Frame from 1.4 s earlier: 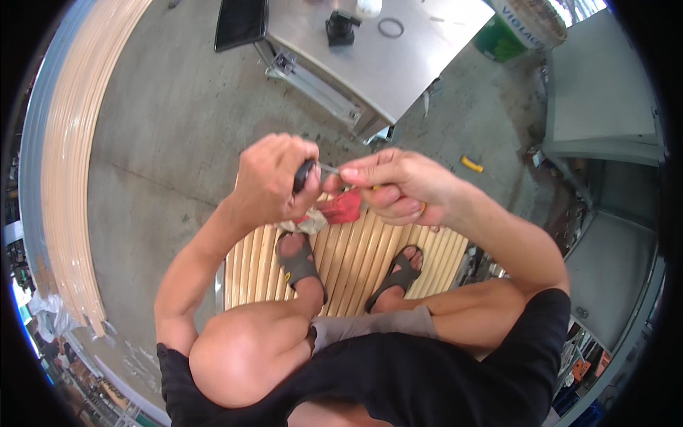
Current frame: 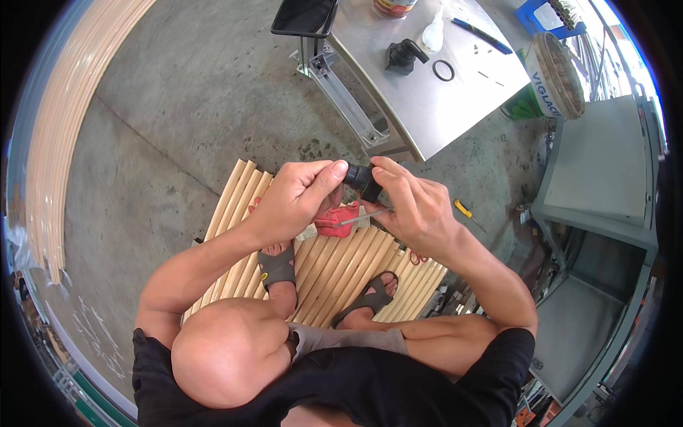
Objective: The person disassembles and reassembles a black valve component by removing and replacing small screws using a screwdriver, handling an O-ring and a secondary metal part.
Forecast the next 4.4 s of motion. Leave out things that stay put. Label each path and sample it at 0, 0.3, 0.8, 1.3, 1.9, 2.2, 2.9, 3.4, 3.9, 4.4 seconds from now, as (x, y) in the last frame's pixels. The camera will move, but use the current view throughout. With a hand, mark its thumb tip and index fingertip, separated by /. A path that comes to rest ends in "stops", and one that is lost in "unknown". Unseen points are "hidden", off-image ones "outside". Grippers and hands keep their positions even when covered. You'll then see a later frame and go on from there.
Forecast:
black plastic valve component: (362, 180) (367, 175) (354, 181) (352, 184) (358, 180) (372, 181) (368, 212) (424, 240) (435, 249) (437, 298)
small yellow-handled screwdriver: (376, 213) (395, 201) (390, 196) (369, 211) (397, 191) (408, 188) (377, 212) (428, 235) (435, 264) (441, 289)
left hand: (343, 165)/(332, 202) (346, 171)/(332, 193) (329, 182)/(318, 191) (338, 156)/(329, 193) (337, 187)/(324, 194) (320, 141)/(313, 144) outside/(308, 2) (235, 50)/(233, 65) (298, 218)/(334, 205) (294, 226)/(319, 225)
right hand: (369, 202)/(380, 171) (374, 202)/(385, 163) (358, 209)/(371, 168) (379, 203)/(375, 176) (361, 205)/(382, 175) (377, 200)/(390, 171) (369, 229)/(380, 205) (423, 250)/(430, 238) (434, 256)/(443, 245) (437, 304)/(444, 293)

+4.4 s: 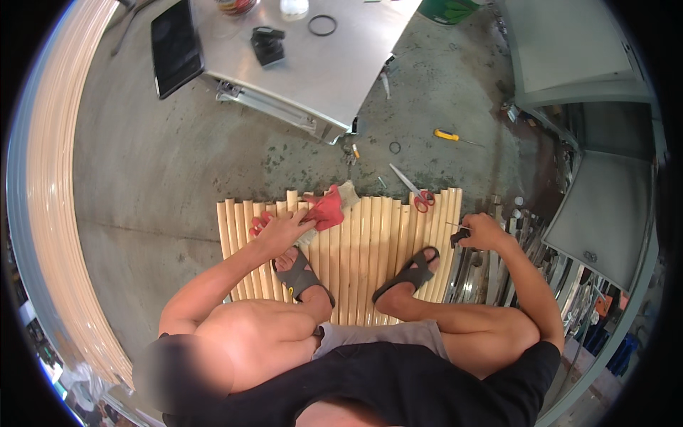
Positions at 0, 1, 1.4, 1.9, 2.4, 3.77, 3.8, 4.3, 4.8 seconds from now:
black plastic valve component: (460, 236) (485, 230) (554, 299) (630, 307) hidden (633, 138) (627, 133) (465, 85) (482, 77)
small yellow-handled screwdriver: (460, 225) (483, 226) (531, 307) (594, 324) (618, 328) (647, 155) (646, 151) (575, 128) (562, 120)
left hand: (293, 234)/(314, 221) (305, 176)/(307, 112) (497, 345)/(474, 332) (593, 317)/(579, 314) (629, 308)/(614, 314) (620, 163)/(604, 153) (614, 159)/(596, 148) (459, 108)/(451, 93) (427, 108)/(426, 95)
right hand: (462, 243)/(466, 228) (480, 239)/(484, 228) (524, 319)/(525, 297) (594, 331)/(594, 304) (618, 336)/(620, 311) (650, 166)/(639, 144) (649, 161)/(639, 140) (573, 133)/(564, 122) (558, 126)/(553, 110)

